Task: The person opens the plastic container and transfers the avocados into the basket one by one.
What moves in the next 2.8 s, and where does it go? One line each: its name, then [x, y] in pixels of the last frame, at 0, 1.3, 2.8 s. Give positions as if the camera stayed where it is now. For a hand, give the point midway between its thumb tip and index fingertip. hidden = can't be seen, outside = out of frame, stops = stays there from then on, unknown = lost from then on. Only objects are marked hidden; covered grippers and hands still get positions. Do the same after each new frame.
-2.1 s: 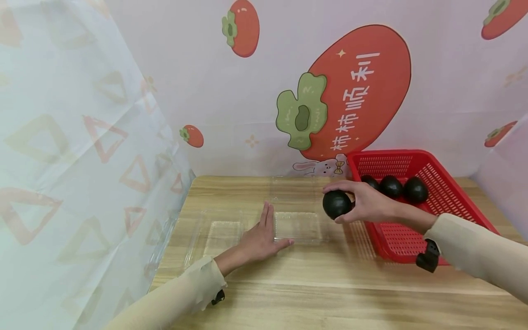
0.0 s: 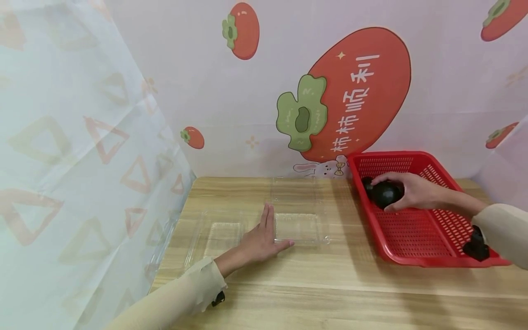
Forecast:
dark avocado: [386, 194] [386, 213] [391, 217]
right hand: [382, 200] [383, 220] [386, 220]

